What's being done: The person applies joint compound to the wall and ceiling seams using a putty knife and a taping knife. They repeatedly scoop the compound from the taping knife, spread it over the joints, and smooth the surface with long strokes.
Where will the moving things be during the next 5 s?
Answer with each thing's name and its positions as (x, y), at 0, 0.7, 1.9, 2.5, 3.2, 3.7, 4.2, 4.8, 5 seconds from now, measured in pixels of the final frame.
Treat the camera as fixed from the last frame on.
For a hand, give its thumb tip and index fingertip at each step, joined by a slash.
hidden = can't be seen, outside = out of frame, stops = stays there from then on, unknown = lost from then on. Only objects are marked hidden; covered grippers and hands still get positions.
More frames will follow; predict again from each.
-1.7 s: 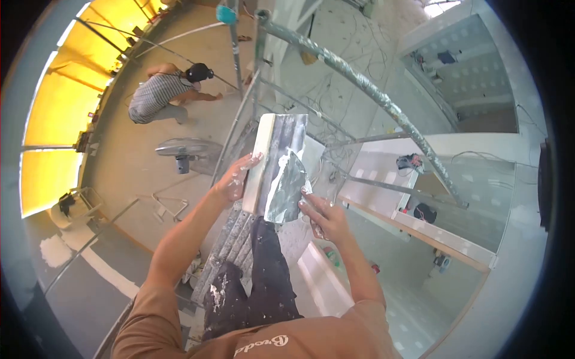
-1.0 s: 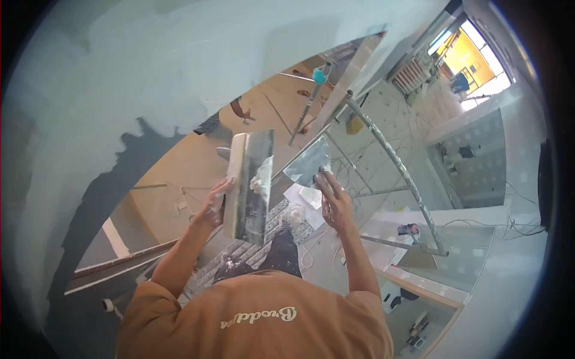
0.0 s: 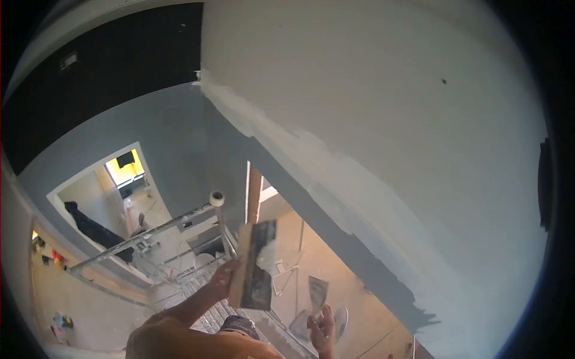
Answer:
wide taping knife with wooden grip: (254, 265) (192, 208) (187, 231) (139, 182) (168, 179) (177, 176) (193, 156) (182, 157) (182, 159)
putty knife with triangular blade: (318, 298) (229, 235) (215, 224) (229, 192) (205, 192) (215, 177) (208, 176) (200, 170) (203, 168)
left hand: (238, 260)/(248, 260) (185, 217)/(184, 210) (168, 231)/(178, 221) (123, 188)/(131, 178) (155, 177)/(161, 177) (161, 176)/(169, 173) (176, 158)/(185, 156) (171, 153)/(181, 152) (168, 156)/(178, 155)
right hand: (318, 315)/(318, 299) (238, 245)/(233, 236) (241, 239)/(222, 225) (230, 206)/(229, 199) (216, 199)/(213, 198) (213, 193)/(215, 185) (208, 194)/(211, 186) (200, 182)/(203, 177) (205, 180)/(208, 175)

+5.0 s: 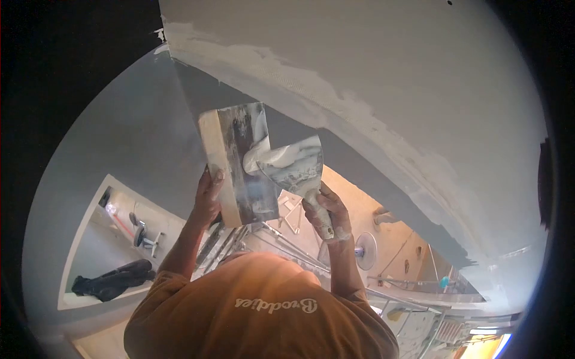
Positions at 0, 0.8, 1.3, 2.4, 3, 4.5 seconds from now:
wide taping knife with wooden grip: (239, 163) (218, 170) (197, 171) (190, 176) (189, 185) (281, 187)
left hand: (218, 169)/(224, 157) (206, 179)/(207, 158) (197, 189)/(199, 168) (185, 179)/(183, 159) (187, 190)/(184, 168) (248, 186)/(261, 168)

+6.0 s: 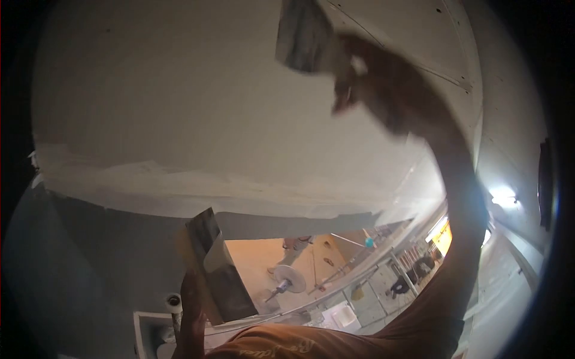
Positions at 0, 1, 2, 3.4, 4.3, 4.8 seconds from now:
wide taping knife with wooden grip: (216, 267) (162, 268) (191, 311) (184, 317) (189, 277) (204, 230)
putty knife with triangular blade: (312, 42) (227, 281) (208, 277) (154, 24) outside (331, 19)
left hand: (189, 284)/(192, 266) (163, 284)/(146, 273) (170, 322)/(169, 306) (174, 329)/(166, 320) (170, 288)/(165, 274) (186, 246)/(174, 228)
right hand: (346, 64)/(324, 53) (255, 287)/(237, 286) (233, 270)/(220, 270) (208, 69)/(192, 22) outside (363, 32)/(351, 17)

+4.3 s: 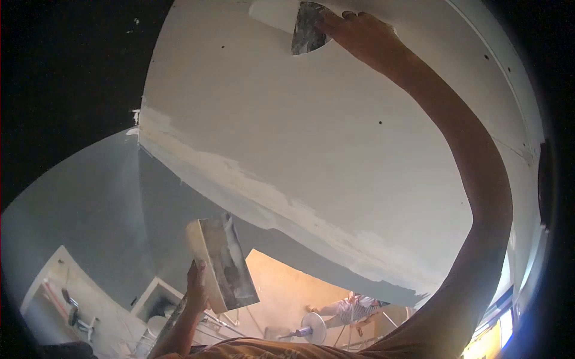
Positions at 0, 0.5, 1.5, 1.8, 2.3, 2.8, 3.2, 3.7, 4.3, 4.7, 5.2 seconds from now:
wide taping knife with wooden grip: (222, 263) (252, 232) (335, 255) (274, 254) (176, 264) (227, 246) (291, 257) (322, 265) (339, 257) (318, 234) (305, 275)
putty knife with triangular blade: (313, 29) (402, 82) (423, 214) (363, 217) (237, 13) (379, 63) (447, 128) (473, 177) (393, 271) (357, 293) (371, 290)
left hand: (202, 261)/(205, 251) (231, 234)/(231, 221) (322, 251)/(329, 246) (256, 270)/(270, 247) (170, 269)/(168, 257) (207, 243)/(221, 238) (276, 252)/(286, 248) (309, 260)/(318, 255) (326, 255)/(334, 250) (299, 267)/(301, 244) (281, 285)/(288, 271)
right hand: (342, 31)/(331, 19) (431, 97)/(420, 82) (444, 228)/(436, 217) (385, 223)/(368, 213) (258, 19)/(256, 16) (404, 77)/(393, 65) (466, 142)/(456, 126) (482, 193)/(477, 177) (398, 291)/(399, 274) (361, 314)/(358, 313) (361, 310)/(359, 310)

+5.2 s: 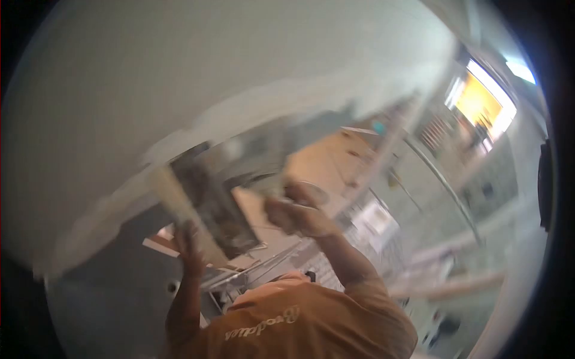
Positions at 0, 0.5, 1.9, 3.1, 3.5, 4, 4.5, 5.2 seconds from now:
wide taping knife with wooden grip: (205, 203) (142, 250) (110, 318) (153, 317) (145, 305) (104, 287) (62, 310) (127, 320)
putty knife with triangular blade: (261, 166) (192, 214) (87, 281) hidden hidden hidden (35, 226) hidden
left hand: (197, 234)/(186, 219) (121, 260)/(130, 245) (116, 331)/(109, 330) (152, 327)/(149, 325) (141, 315)/(139, 310) (97, 302)/(98, 290) (67, 327)/(61, 311) (129, 334)/(125, 325)
right hand: (272, 202)/(272, 200) (228, 215)/(199, 210) (101, 276)/(99, 280) unknown

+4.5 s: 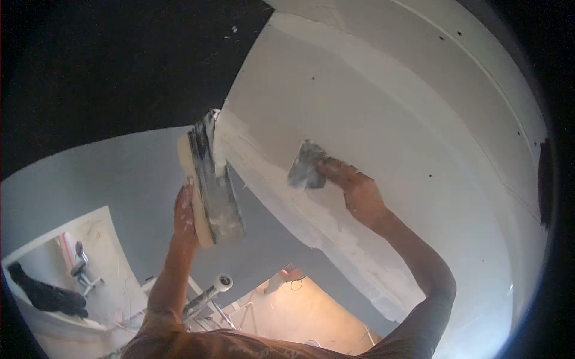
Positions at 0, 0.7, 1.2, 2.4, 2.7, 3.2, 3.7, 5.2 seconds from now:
wide taping knife with wooden grip: (210, 181) (190, 246) (204, 245) (262, 256) (275, 262) (320, 269) (287, 275) (367, 297)
putty knife with triangular blade: (309, 166) (266, 25) (284, 30) (387, 83) (430, 119) (358, 294) (423, 123) (403, 318)
left hand: (191, 185)/(205, 178) (175, 247)/(179, 240) (188, 243)/(192, 237) (247, 252)/(251, 247) (260, 259)/(265, 251) (305, 266)/(316, 264) (272, 271)/(283, 268) (356, 292)/(365, 291)
right hand: (342, 185)/(318, 166) (275, 26)/(275, 20) (299, 34)/(294, 27) (409, 99)/(398, 83) (448, 138)/(438, 116) (385, 297)/(375, 286) (436, 143)/(433, 128) (425, 317)/(422, 308)

